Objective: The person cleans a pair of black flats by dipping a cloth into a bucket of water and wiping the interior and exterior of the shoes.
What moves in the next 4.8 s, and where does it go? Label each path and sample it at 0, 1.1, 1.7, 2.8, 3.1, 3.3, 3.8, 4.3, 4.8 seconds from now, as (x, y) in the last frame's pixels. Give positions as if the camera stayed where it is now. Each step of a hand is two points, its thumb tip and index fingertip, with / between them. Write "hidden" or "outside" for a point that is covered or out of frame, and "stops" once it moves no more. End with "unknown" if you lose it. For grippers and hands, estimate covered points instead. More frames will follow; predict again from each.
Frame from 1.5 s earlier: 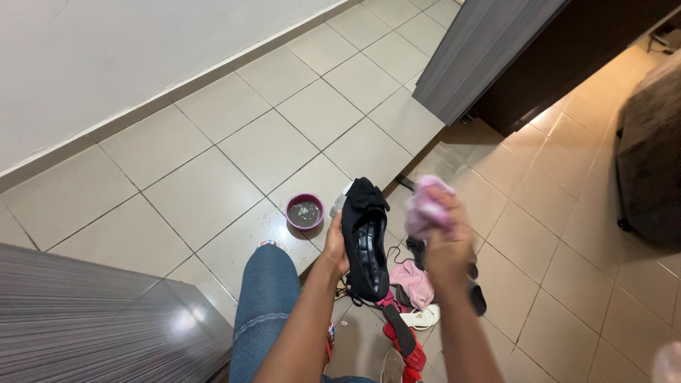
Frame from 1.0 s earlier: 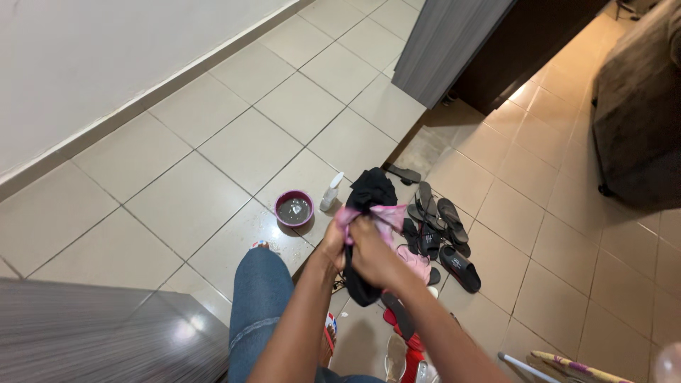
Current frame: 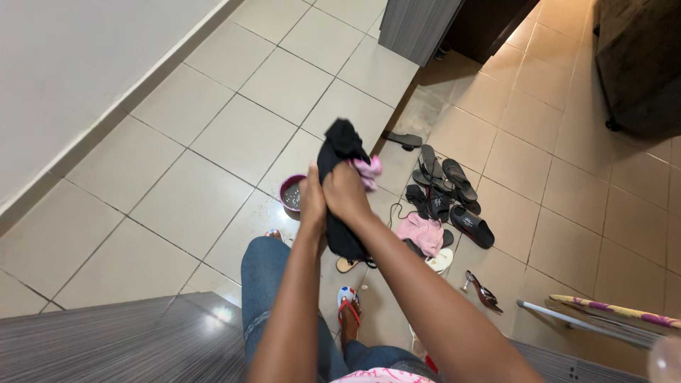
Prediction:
black flat shoe with bow: (340, 189) (347, 183) (370, 214) (362, 224) (351, 219) (367, 229) (378, 249) (382, 244) (361, 228)
pink cleaning cloth: (368, 172) (359, 218) (413, 159) (379, 187) (408, 228) (418, 157) (395, 178) (432, 180) (389, 210)
left hand: (311, 168)/(327, 173) (315, 171)/(341, 168) (343, 184)/(371, 186) (341, 200)/(358, 213) (319, 194)/(343, 190) (341, 195)/(366, 196) (356, 203)/(380, 212) (363, 199)/(380, 217) (332, 195)/(357, 203)
right hand: (330, 175)/(333, 176) (330, 241)/(350, 220) (414, 173)/(425, 150) (379, 223)/(372, 201) (432, 201)/(423, 197) (442, 162)/(423, 148) (411, 174)/(412, 182) (453, 181)/(443, 174) (391, 217)/(381, 199)

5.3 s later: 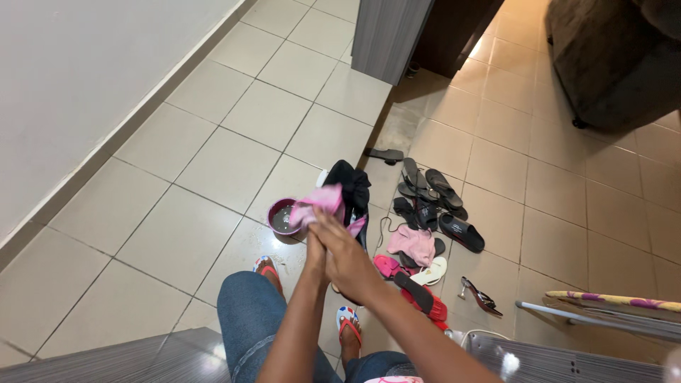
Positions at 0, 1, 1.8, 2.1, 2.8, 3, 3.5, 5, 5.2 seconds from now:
black flat shoe with bow: (351, 207) (335, 199) (332, 193) (339, 201) (327, 205) (332, 210) (321, 208) (301, 192) (286, 191)
pink cleaning cloth: (320, 206) (321, 213) (335, 223) (344, 204) (361, 225) (382, 195) (348, 253) (354, 235) (392, 208)
left hand: (315, 217)/(336, 213) (312, 199)/(332, 196) (308, 180)/(331, 189) (322, 189)/(335, 193) (293, 185)/(322, 174) (299, 184)/(333, 176) (284, 194)/(302, 183) (264, 194)/(289, 199) (248, 187)/(272, 171)
right hand: (334, 245)/(315, 227) (325, 247)/(313, 219) (329, 219)/(329, 213) (343, 200)/(339, 187) (382, 220)/(369, 230) (390, 191)/(382, 179) (343, 251)/(348, 262) (352, 235)/(350, 233) (390, 206)/(388, 205)

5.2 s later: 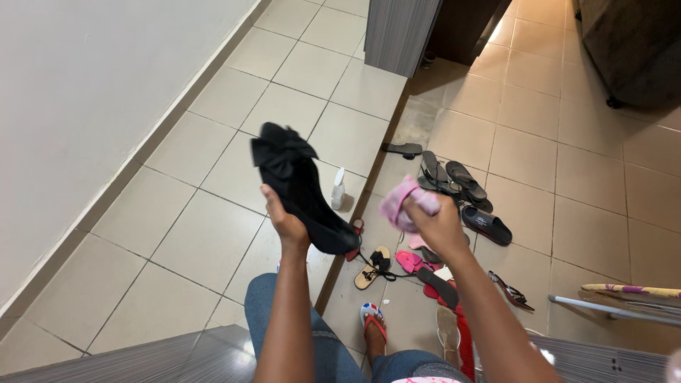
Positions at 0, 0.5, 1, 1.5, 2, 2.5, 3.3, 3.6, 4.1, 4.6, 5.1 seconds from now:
black flat shoe with bow: (301, 191) (315, 196) (333, 205) (341, 222) (334, 219) (320, 212) (323, 209) (330, 214) (318, 205) (368, 196) (335, 200)
pink cleaning cloth: (406, 203) (344, 249) (355, 193) (360, 261) (388, 226) (349, 237) (373, 241) (401, 210) (401, 214) (401, 194) (379, 214)
left hand: (264, 190)/(286, 172) (278, 188)/(303, 177) (297, 182)/(318, 178) (318, 190)/(334, 207) (300, 197)/(326, 214) (286, 210)/(309, 204) (298, 198)/(300, 202) (347, 200)/(312, 210) (285, 198)/(298, 200) (354, 184)/(347, 204) (352, 185)/(356, 204)
right hand: (404, 202)/(403, 200) (361, 265)/(336, 242) (366, 209)/(350, 188) (351, 289)/(354, 264) (387, 211)/(387, 207) (374, 256)/(346, 240) (379, 221)/(376, 220) (388, 214)/(394, 209) (407, 210)/(398, 204) (381, 214)/(401, 193) (385, 217)/(390, 211)

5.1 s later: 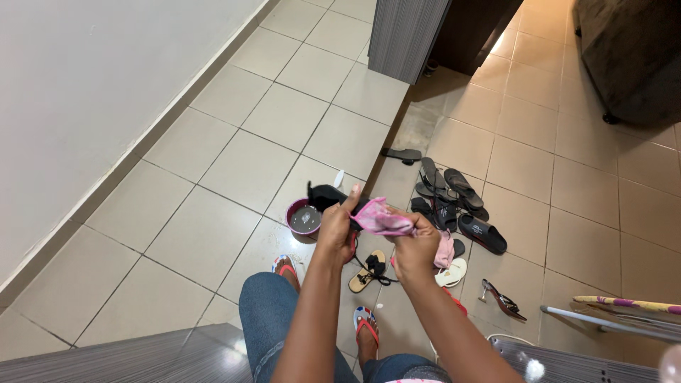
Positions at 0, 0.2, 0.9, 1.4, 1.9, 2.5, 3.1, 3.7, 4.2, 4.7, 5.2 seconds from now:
black flat shoe with bow: (338, 202) (339, 201) (334, 201) (319, 200) (319, 206) (319, 205) (321, 199) (317, 208) (381, 244) (355, 250) (370, 212)
pink cleaning cloth: (381, 218) (403, 222) (372, 220) (382, 220) (390, 256) (332, 226) (340, 225) (364, 258) (423, 194) (376, 204) (406, 155)
left hand: (356, 188)/(359, 208) (349, 196)/(359, 210) (325, 198)/(339, 204) (270, 184)/(297, 171) (295, 180)/(307, 175) (296, 195)/(306, 184) (297, 189)/(305, 174) (272, 212)/(289, 190) (361, 208)/(370, 230) (341, 206)/(353, 239) (357, 215)/(358, 238)
right hand: (386, 222)/(392, 216) (407, 226)/(410, 207) (376, 217)/(369, 210) (362, 252)/(367, 224) (371, 243)/(375, 242) (350, 254)/(330, 230) (351, 264)/(335, 228) (390, 217)/(359, 221) (435, 181)/(425, 192) (373, 229)/(360, 203) (403, 187)/(391, 168)

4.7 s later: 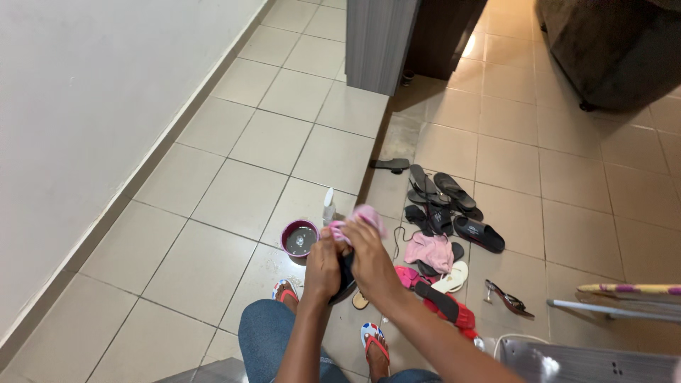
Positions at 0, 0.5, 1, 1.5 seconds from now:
black flat shoe with bow: (345, 271) (356, 232) (348, 233) (347, 243)
pink cleaning cloth: (360, 223) (384, 172) (354, 213) (363, 220)
left hand: (325, 230)/(342, 260) (342, 237)/(347, 259) (338, 228)/(333, 251) (329, 226)/(332, 247)
right hand: (360, 248)/(344, 224) (384, 204)/(371, 186) (377, 211)/(358, 212) (379, 206)/(372, 210)

